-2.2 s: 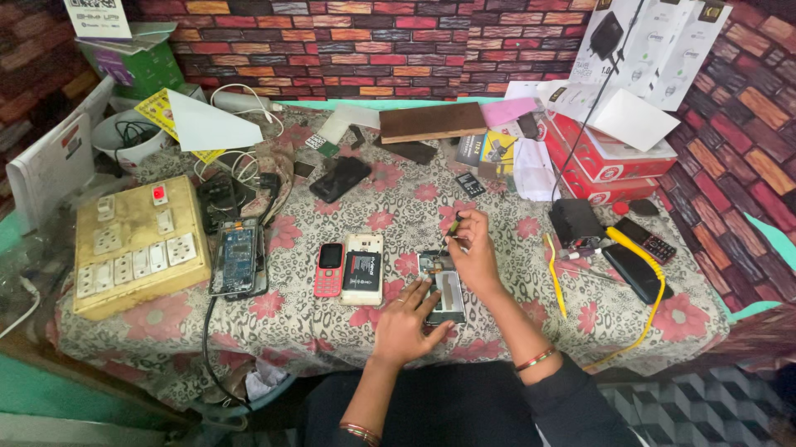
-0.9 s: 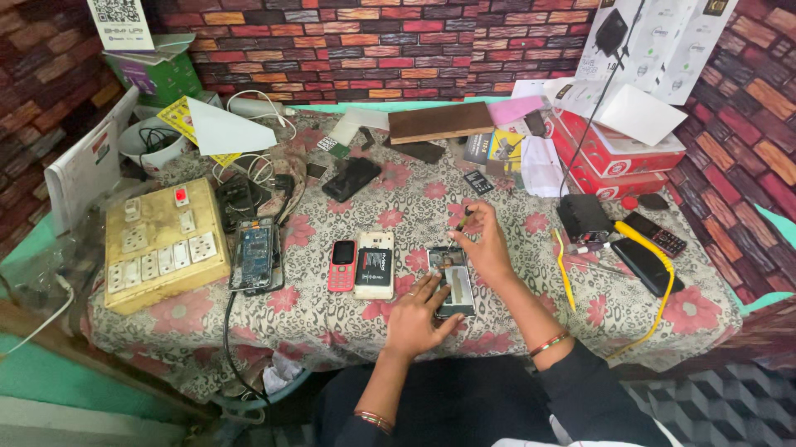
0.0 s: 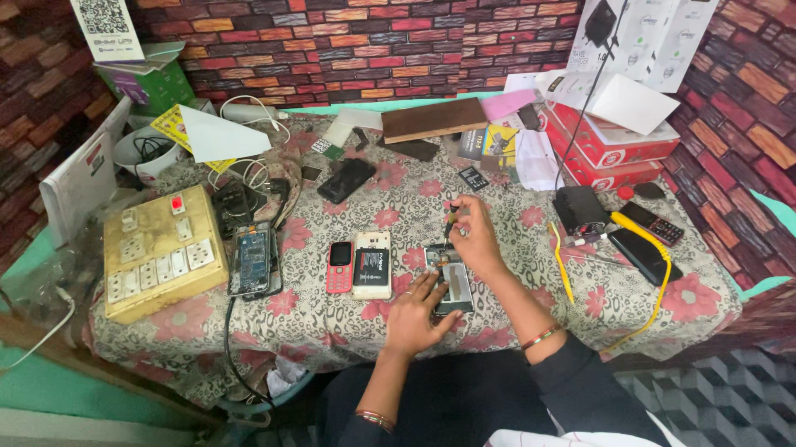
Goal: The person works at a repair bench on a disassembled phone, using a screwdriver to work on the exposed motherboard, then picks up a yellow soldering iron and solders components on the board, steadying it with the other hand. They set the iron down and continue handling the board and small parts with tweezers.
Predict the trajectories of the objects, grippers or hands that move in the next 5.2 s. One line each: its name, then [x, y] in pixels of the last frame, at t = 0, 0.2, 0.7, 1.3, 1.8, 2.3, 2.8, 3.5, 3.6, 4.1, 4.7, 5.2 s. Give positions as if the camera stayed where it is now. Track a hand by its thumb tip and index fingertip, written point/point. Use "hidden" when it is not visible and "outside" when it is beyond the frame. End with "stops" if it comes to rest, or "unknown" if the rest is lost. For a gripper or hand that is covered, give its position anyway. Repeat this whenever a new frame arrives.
green and black precision screwdriver: [450, 222] [451, 222] [450, 223] [450, 221] [449, 220] [450, 220] [449, 221] [450, 219] [450, 219] [451, 218] [435, 221] [429, 222]
right hand: [450, 230]/[454, 203] [448, 229]/[456, 204] [454, 225]/[457, 202] [450, 229]/[455, 202] [445, 232]/[457, 202] [448, 233]/[456, 202] [450, 232]/[456, 204] [446, 229]/[458, 202] [449, 228]/[458, 202] [447, 228]/[457, 201] [429, 226]/[439, 201] [425, 229]/[431, 206]

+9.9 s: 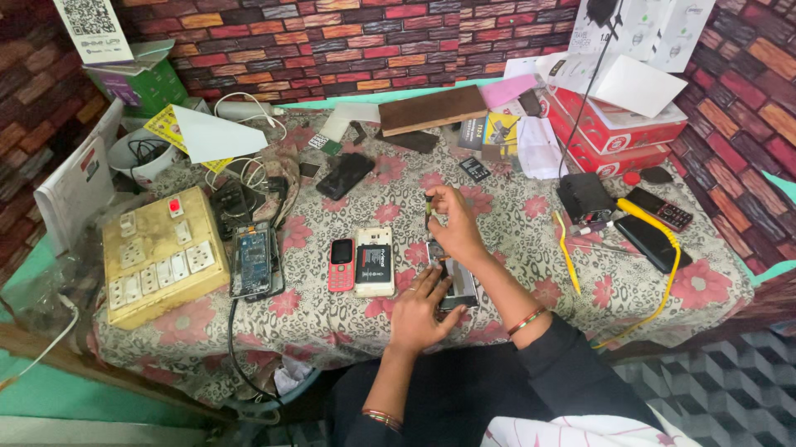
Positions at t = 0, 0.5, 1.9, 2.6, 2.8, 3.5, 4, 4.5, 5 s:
green and black precision screwdriver: [428, 211] [429, 211] [429, 212] [459, 216] [453, 222] [442, 221] [443, 221] [443, 219] [434, 226]
right hand: [429, 218]/[430, 194] [426, 224]/[432, 193] [429, 226]/[430, 195] [458, 231]/[453, 224] [454, 240]/[448, 233] [453, 240]/[452, 233] [456, 244]/[455, 236] [449, 244]/[446, 233] [446, 246]/[443, 235]

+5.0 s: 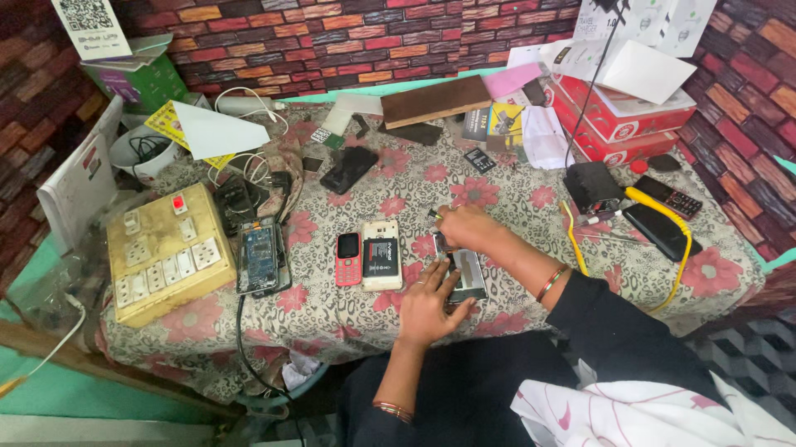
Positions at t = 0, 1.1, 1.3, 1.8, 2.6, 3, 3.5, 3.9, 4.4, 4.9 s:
green and black precision screwdriver: [438, 219] [439, 214] [439, 215] [473, 198] [511, 207] [508, 252] [503, 264] [479, 280] [477, 287] [476, 290]
disassembled smartphone chassis: [461, 267] [461, 267] [459, 266] [460, 266] [457, 267] [455, 268] [451, 272] [447, 276] stops
small black plastic phone cover piece: hidden [445, 238] [445, 238] [473, 217] [497, 225] stops
left hand: [471, 299]/[456, 272] [472, 299]/[456, 272] [472, 299]/[456, 272] [471, 300]/[456, 272] [469, 302]/[453, 275] [466, 306]/[451, 277] [446, 278]/[432, 247] [446, 264]/[438, 237] [442, 267]/[433, 239] [443, 271]/[432, 240]
right hand: [451, 238]/[447, 228] [452, 240]/[446, 226] [454, 238]/[448, 224] [480, 224]/[479, 213] [503, 212]/[496, 194] [504, 264]/[526, 220] [496, 274]/[507, 244] [490, 296]/[474, 280] [471, 313]/[469, 292] [463, 320]/[465, 292]

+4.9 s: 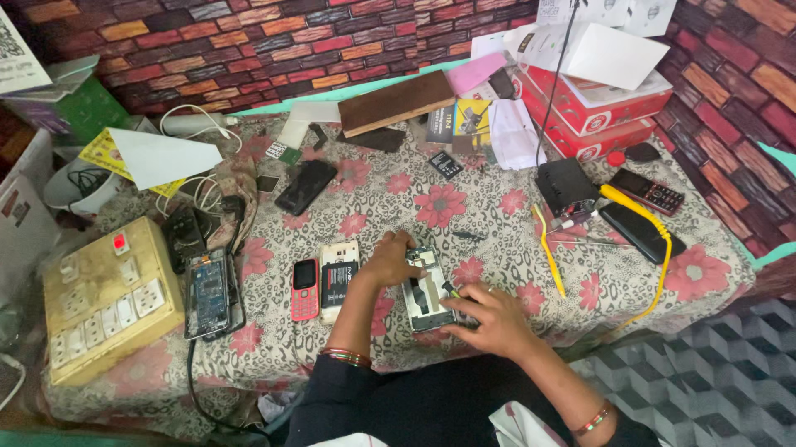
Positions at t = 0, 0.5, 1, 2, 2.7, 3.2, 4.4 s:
green and black precision screwdriver: [456, 298] [455, 293] [464, 253] [424, 195] [424, 196] [433, 186] [485, 257]
small phone motherboard: [422, 260] [425, 258] [422, 257] [422, 257] [422, 257] [422, 257] [459, 285]
left hand: [424, 277]/[411, 244] [423, 277]/[411, 240] [430, 298]/[410, 266] [462, 318]/[423, 276] [462, 316]/[425, 276] [462, 313]/[424, 275] [453, 311]/[416, 265]
right hand: [445, 331]/[445, 301] [446, 329]/[445, 302] [458, 260]/[448, 236] [420, 210]/[424, 173] [419, 212]/[422, 175] [423, 193]/[424, 160] [463, 301]/[471, 268]

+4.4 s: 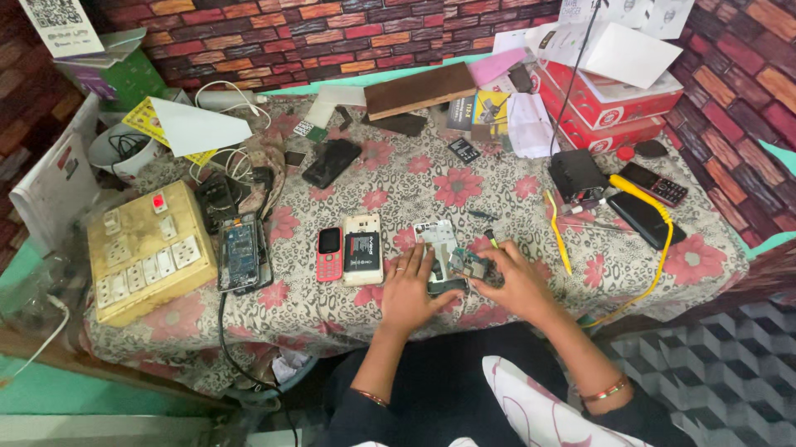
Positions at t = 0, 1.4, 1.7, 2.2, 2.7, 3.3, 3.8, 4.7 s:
green and black precision screwdriver: [494, 243] [486, 243] [489, 248] [497, 242] [503, 238] [507, 248] [497, 246] [455, 240]
disassembled smartphone chassis: [439, 256] [402, 189] stops
small phone motherboard: [470, 264] [454, 264] [451, 261] [454, 257] [454, 257] [454, 257] [454, 257] [437, 262]
left hand: [460, 294]/[427, 248] [445, 279]/[434, 248] [445, 275]/[430, 249] [437, 312]/[411, 271] [439, 324]/[413, 282] [439, 320]/[412, 275] [428, 326]/[412, 281] [437, 279]/[426, 243]
right hand: [471, 284]/[480, 253] [486, 266]/[474, 243] [483, 265]/[481, 234] [486, 259]/[503, 226] [499, 257]/[501, 239] [511, 248]/[514, 236] [500, 251]/[507, 241] [450, 249]/[455, 234]

